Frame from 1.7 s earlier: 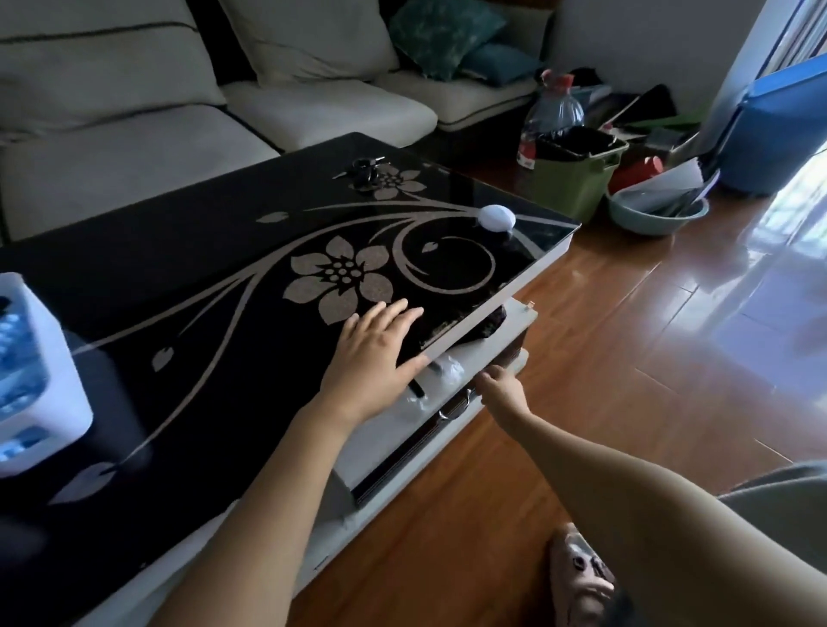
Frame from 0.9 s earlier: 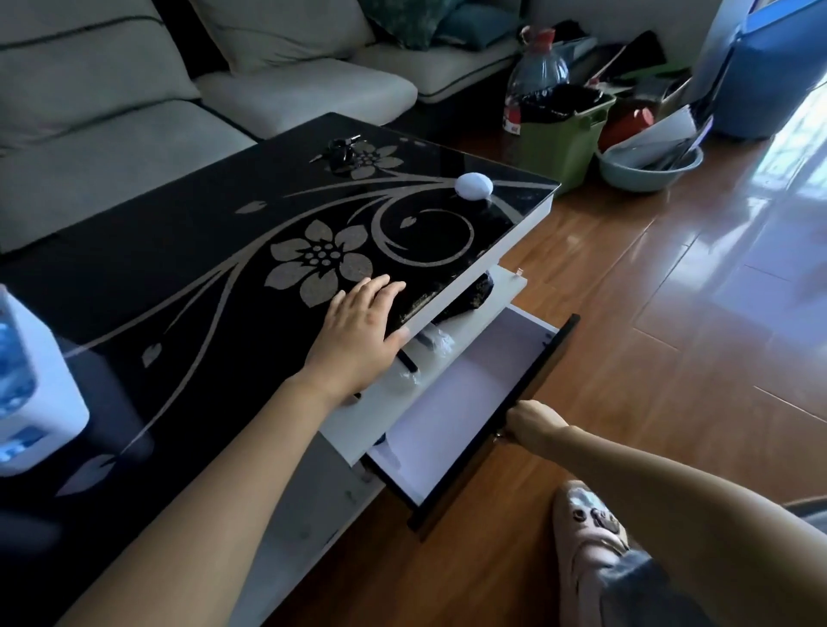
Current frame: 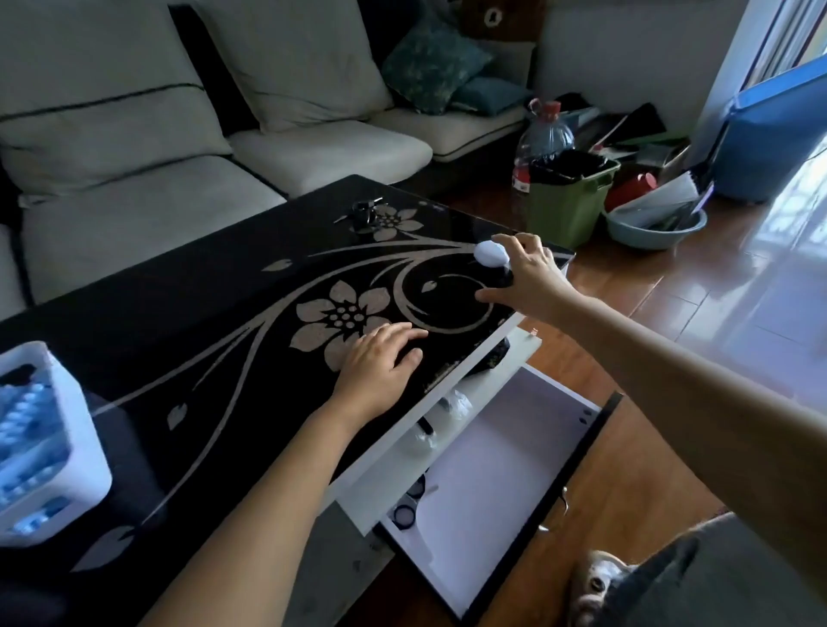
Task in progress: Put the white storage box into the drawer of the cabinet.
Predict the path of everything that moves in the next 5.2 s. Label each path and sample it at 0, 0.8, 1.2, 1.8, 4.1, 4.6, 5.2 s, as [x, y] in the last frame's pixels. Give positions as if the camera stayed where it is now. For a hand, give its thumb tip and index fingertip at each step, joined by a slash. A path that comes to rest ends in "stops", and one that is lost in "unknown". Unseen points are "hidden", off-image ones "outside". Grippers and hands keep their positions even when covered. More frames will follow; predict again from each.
white drawer with dark front and metal handle: [504, 481] [504, 481] [504, 481] [504, 481] [487, 465] [468, 441] [403, 510]
small white oval case: [491, 253] [444, 227] [445, 229] [470, 287] [483, 443] hidden hidden
bunch of black keys: [363, 215] [363, 215] [387, 222] [433, 342] [452, 482] hidden hidden
left hand: [417, 346]/[426, 331] [383, 215]/[349, 194] [390, 229]/[385, 232] [455, 345]/[452, 328] [397, 493]/[407, 478] [400, 498]/[414, 481] [420, 511]/[423, 488]
right hand: [477, 296]/[493, 241] [433, 228]/[437, 211] [436, 231]/[439, 214] [456, 295]/[458, 268] [498, 470]/[496, 466] [459, 477]/[456, 436] [452, 467]/[457, 487]

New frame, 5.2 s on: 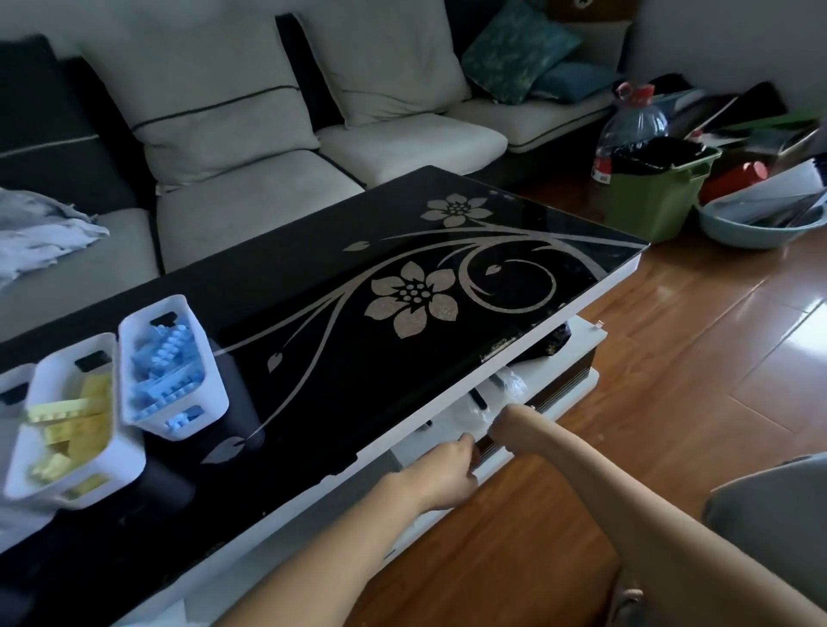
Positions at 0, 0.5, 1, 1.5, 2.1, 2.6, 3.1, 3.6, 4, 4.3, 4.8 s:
white box of blue blocks: [171, 368] [171, 368] [168, 367] [225, 378] [293, 402] [401, 445] [442, 500] [390, 551] [347, 552] [350, 548] [362, 508]
white box of yellow blocks: [75, 424] [75, 424] [70, 404] [117, 425] [149, 426] [144, 584] outside outside [290, 599] [303, 578] [316, 541]
left hand: [469, 470]/[474, 452] [280, 373]/[253, 398] [139, 438]/[125, 446] [168, 458]/[176, 481] [100, 464]/[112, 460] outside outside outside [258, 610]/[267, 599] [275, 588]/[274, 566] [313, 551]/[310, 553]
right hand: [503, 440]/[506, 458] [328, 359]/[357, 361] [169, 353]/[191, 358] [235, 354]/[243, 353] [292, 375]/[299, 370] [369, 422]/[362, 423] [413, 481]/[411, 474] [379, 518]/[385, 507] [365, 514]/[367, 509] [352, 537]/[367, 557] [369, 526]/[373, 519]

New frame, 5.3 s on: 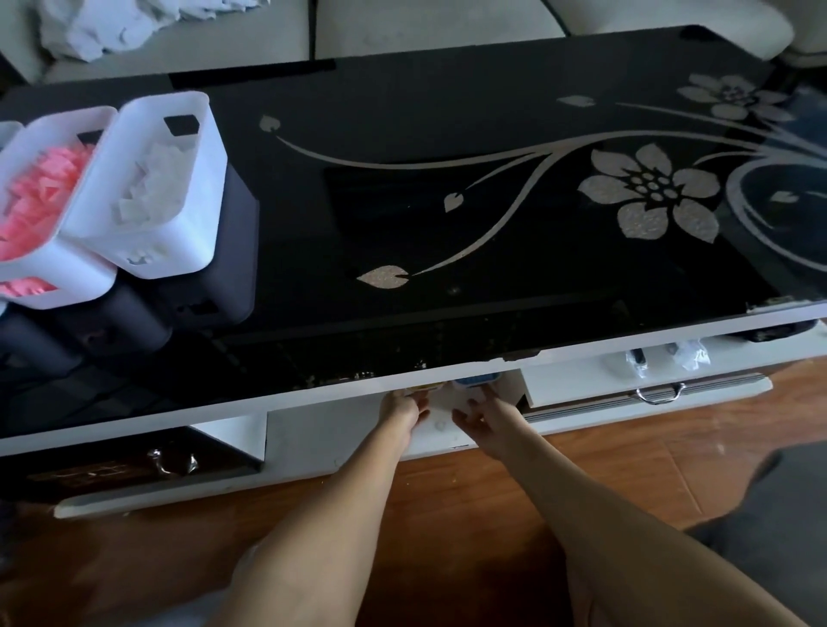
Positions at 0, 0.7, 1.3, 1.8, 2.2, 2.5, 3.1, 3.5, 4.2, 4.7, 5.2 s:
white box of white blocks: [150, 185] [150, 185] [150, 185] [200, 180] [370, 201] [384, 205] [392, 205] [523, 314] [583, 504] [454, 494] [456, 465]
white box of pink blocks: [39, 209] [39, 209] [31, 177] [78, 182] [258, 208] [284, 225] [286, 267] [261, 416] [312, 500] [296, 429] [356, 408]
left hand: [409, 397]/[419, 390] [475, 424]/[465, 443] [88, 236]/[77, 209] [127, 238]/[142, 206] [311, 279]/[339, 262] [238, 175]/[220, 174] [231, 295]/[265, 305] [178, 430]/[208, 440] [269, 497]/[281, 489] [267, 437]/[271, 446] [323, 406]/[325, 396]
right hand: [469, 418]/[469, 386] [460, 404]/[495, 432] [209, 240]/[246, 204] [216, 223]/[247, 219] [387, 247]/[439, 276] [468, 135]/[499, 172] [448, 203]/[437, 214] [592, 285]/[560, 276] [630, 430]/[609, 420] [500, 475]/[499, 481] [493, 504]/[485, 483]

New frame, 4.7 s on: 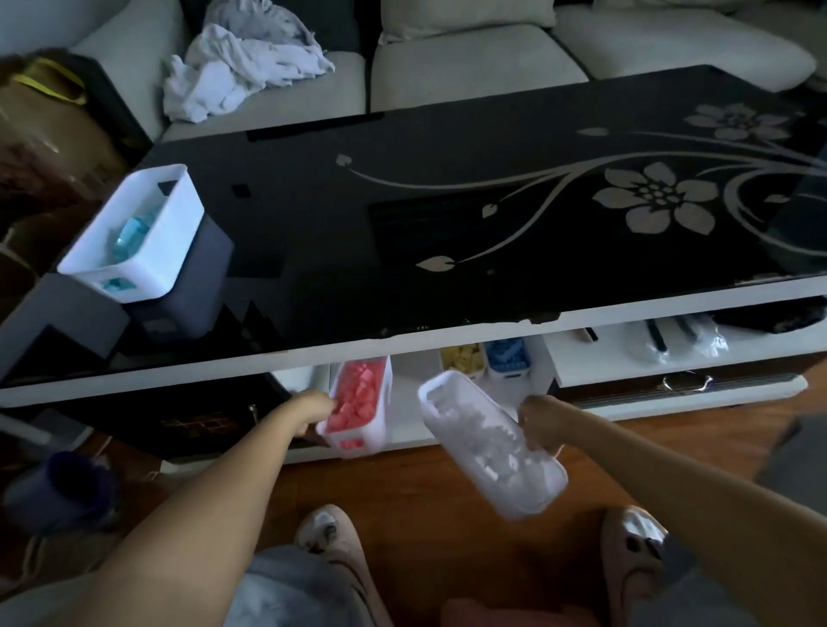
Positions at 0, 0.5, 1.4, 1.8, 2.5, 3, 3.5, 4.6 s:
white box of white blocks: [491, 443] [493, 430] [407, 395] [343, 402] [360, 383] [371, 369] stops
white box of pink blocks: [357, 402] [404, 392] [413, 374] [417, 366] stops
white box of teal blocks: [133, 234] [133, 234] [133, 234] [133, 234] [133, 234] [133, 234] [133, 234] [401, 264]
left hand: [335, 405]/[336, 415] [377, 388]/[377, 382] [378, 391]/[391, 436] [344, 431]/[345, 433] unknown
right hand: [531, 439]/[530, 440] [526, 469]/[519, 455] [436, 392]/[434, 389] [377, 399]/[375, 397] [463, 419]/[461, 422] [440, 408]/[448, 412] [451, 271]/[444, 257] [479, 175]/[477, 195]

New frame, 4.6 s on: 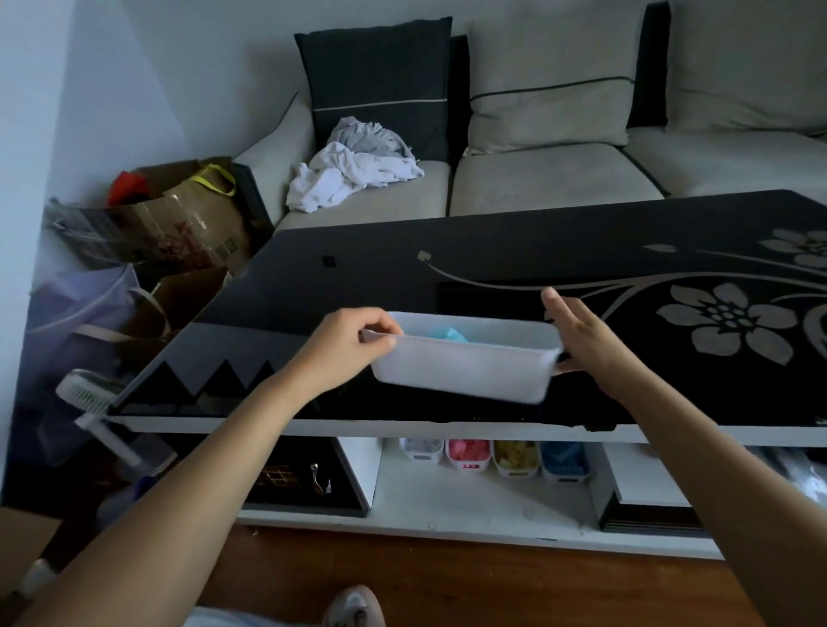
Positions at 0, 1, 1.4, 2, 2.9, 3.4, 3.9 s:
white box of teal blocks: [465, 354] [514, 530] [523, 523] [518, 505] [499, 487] [461, 479] [489, 478]
left hand: [392, 339]/[400, 340] [448, 542]/[460, 527] [454, 508]/[434, 512] [460, 517]/[470, 513] [438, 507]/[445, 504] [410, 491]/[420, 492] [435, 491]/[444, 491]
right hand: [542, 291]/[540, 303] [604, 518]/[582, 518] [601, 524]/[591, 521] [576, 517]/[567, 513] [555, 507]/[551, 506] [538, 514]/[535, 509] [547, 506]/[549, 502]

